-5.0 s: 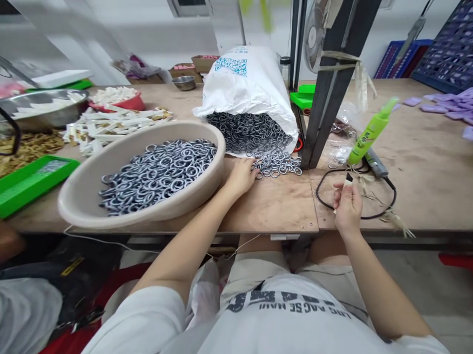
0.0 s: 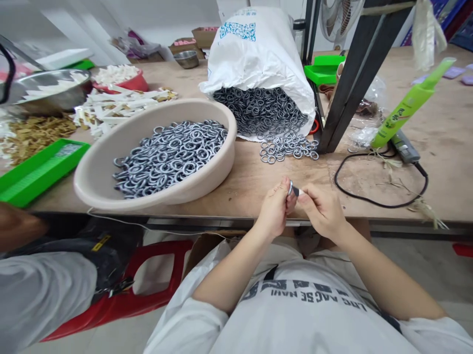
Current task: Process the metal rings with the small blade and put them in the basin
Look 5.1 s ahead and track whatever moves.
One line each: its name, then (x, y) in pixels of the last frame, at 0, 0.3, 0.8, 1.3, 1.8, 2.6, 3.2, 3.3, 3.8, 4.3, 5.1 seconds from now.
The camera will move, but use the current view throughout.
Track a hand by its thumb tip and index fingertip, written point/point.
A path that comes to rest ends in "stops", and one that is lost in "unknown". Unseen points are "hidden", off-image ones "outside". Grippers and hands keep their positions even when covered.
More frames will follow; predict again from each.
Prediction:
small blade with cream handle: (299, 192) (296, 195) (285, 156) (288, 174) (294, 185) (291, 198) (282, 160) (273, 160) (294, 180) (294, 194) (285, 157)
silver metal ring: (290, 187) (291, 187) (275, 190) hidden hidden hidden hidden hidden hidden hidden hidden
silver metal ring: hidden hidden hidden (274, 181) (284, 185) (289, 189) (278, 197) (274, 197) hidden hidden hidden
left hand: (289, 174)/(289, 200) (292, 177)/(287, 199) (272, 179)/(279, 194) (265, 172)/(277, 181) (280, 178)/(285, 198) (287, 176)/(284, 200) (279, 184)/(280, 200) (271, 185)/(276, 192) (279, 178)/(286, 196) (283, 183)/(283, 200) (280, 187)/(287, 194)
right hand: (298, 194)/(298, 202) (294, 198)/(298, 206) (278, 160)/(284, 158) (276, 175)/(281, 184) (282, 192)/(281, 184) (290, 203)/(300, 212) (274, 166)/(280, 162) (270, 164)/(273, 159) (283, 180)/(283, 189) (291, 195)/(301, 208) (281, 162)/(288, 159)

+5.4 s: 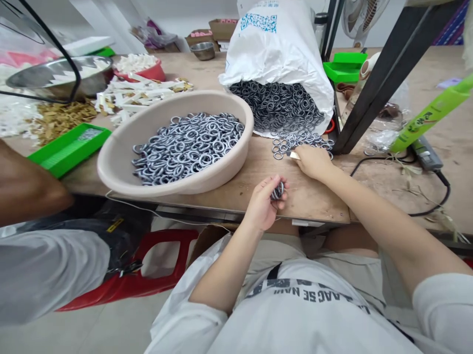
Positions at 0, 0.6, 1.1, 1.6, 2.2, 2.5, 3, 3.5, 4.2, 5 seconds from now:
small blade with cream handle: (294, 155) (324, 181) (320, 180) (309, 195) (305, 146) (308, 145) (315, 151) (322, 184) (316, 193) (307, 161)
silver metal ring: hidden (309, 181) (309, 191) (308, 187) (292, 189) hidden hidden hidden hidden hidden
silver metal ring: hidden hidden hidden hidden hidden hidden hidden (302, 182) (305, 190) (294, 189)
handful of silver metal rings: (277, 192) (291, 199) (304, 205) (301, 205) (287, 199) (280, 193) (286, 193) (292, 197) (301, 203) (290, 197)
left hand: (280, 176)/(285, 181) (309, 179)/(310, 194) (308, 181)/(308, 198) (307, 178)/(303, 198) (294, 183)/(298, 181) (283, 173)/(284, 184) (295, 171)/(295, 177) (300, 173)/(302, 187) (303, 176)/(302, 199) (294, 176)/(299, 181)
right hand: (296, 157)/(297, 155) (311, 186)/(309, 179) (313, 181)/(307, 182) (306, 202)/(314, 212) (302, 150)/(305, 143) (306, 149)/(309, 143) (307, 157)/(312, 161) (301, 186)/(306, 186) (311, 195)/(314, 201) (304, 163)/(310, 161)

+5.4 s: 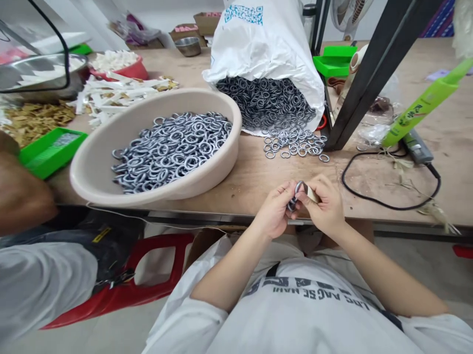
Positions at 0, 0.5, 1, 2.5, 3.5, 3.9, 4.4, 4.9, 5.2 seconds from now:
small blade with cream handle: (310, 193) (323, 196) (304, 198) (314, 179) (310, 197) (311, 193) (309, 179) (309, 183) (317, 176)
silver metal ring: hidden hidden hidden (301, 187) (304, 189) (305, 196) hidden hidden hidden
handful of silver metal rings: (291, 205) (295, 209) (291, 205) (298, 203) (299, 206) (299, 211) hidden hidden hidden
silver metal ring: hidden hidden hidden hidden hidden (272, 154) (272, 154) (273, 156) (291, 169)
left hand: (296, 180)/(299, 191) (306, 185)/(306, 200) (300, 180)/(297, 197) (305, 182)/(302, 183) (304, 183)/(303, 200) (310, 194)/(307, 212) (182, 138)/(173, 137) (271, 158)/(272, 157) (290, 171)/(289, 173)
right hand: (299, 194)/(300, 195) (304, 200)/(302, 184) (301, 205)/(311, 213) (302, 178)/(301, 187) (307, 203)/(315, 214) (313, 192)/(324, 206) (307, 184)/(321, 196) (307, 187)/(318, 199) (312, 183)/(311, 181)

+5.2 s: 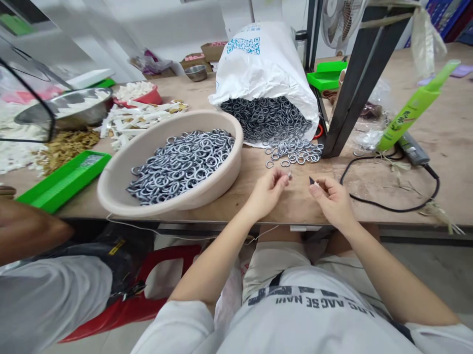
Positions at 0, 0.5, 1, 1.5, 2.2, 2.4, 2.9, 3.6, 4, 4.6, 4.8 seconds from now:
small blade with cream handle: (313, 182) (316, 198) (301, 207) (295, 204) (292, 166) (297, 182) (298, 185) (293, 207) (298, 181) (281, 170) (298, 194)
silver metal ring: (288, 176) (302, 200) (295, 199) (290, 198) (262, 197) hidden hidden hidden hidden hidden hidden
silver metal ring: hidden hidden hidden hidden hidden (286, 189) (292, 198) (288, 200) (288, 209) (260, 206) hidden
silver metal ring: hidden (269, 164) (269, 164) (269, 164) (269, 164) (269, 164) (269, 164) (269, 164) (269, 164) (264, 180) (279, 190)
left hand: (287, 178)/(288, 181) (302, 196)/(304, 207) (294, 188)/(293, 208) (290, 191)/(288, 210) (265, 188)/(270, 187) (281, 188)/(284, 192) (287, 190)/(295, 207) (284, 190)/(286, 210) (284, 197)/(286, 218) (259, 186)/(268, 190) (280, 187)/(285, 197)
right hand: (308, 189)/(308, 187) (298, 205)/(299, 196) (298, 213)/(308, 221) (294, 205)/(303, 217) (287, 171)/(291, 175) (289, 185)/(290, 193) (291, 188)/(293, 192) (292, 211)/(305, 222) (296, 182)/(304, 196) (267, 175)/(269, 181) (284, 196)/(285, 196)

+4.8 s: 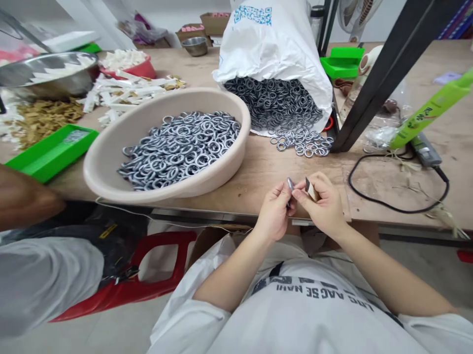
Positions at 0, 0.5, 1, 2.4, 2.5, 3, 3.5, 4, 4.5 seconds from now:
small blade with cream handle: (311, 189) (322, 185) (311, 201) (314, 185) (320, 184) (317, 194) (304, 203) (314, 154) (303, 155)
silver metal ring: (290, 184) (302, 194) (306, 192) hidden hidden hidden hidden hidden hidden
silver metal ring: hidden hidden hidden (299, 184) (303, 184) (303, 192) (301, 194) (296, 197) (278, 178)
left hand: (293, 180)/(295, 191) (304, 187)/(301, 204) (308, 186)/(302, 205) (297, 183)/(298, 190) (301, 184)/(299, 193) (304, 187)/(306, 201) (302, 186)/(298, 204) (299, 189)/(297, 207) (272, 171)/(283, 185)
right hand: (296, 191)/(296, 191) (310, 192)/(310, 198) (307, 206)/(322, 216) (295, 192)/(301, 193) (297, 193)/(305, 186) (302, 196)/(299, 184) (303, 207)/(314, 217) (310, 155)/(316, 164) (303, 159)/(305, 155)

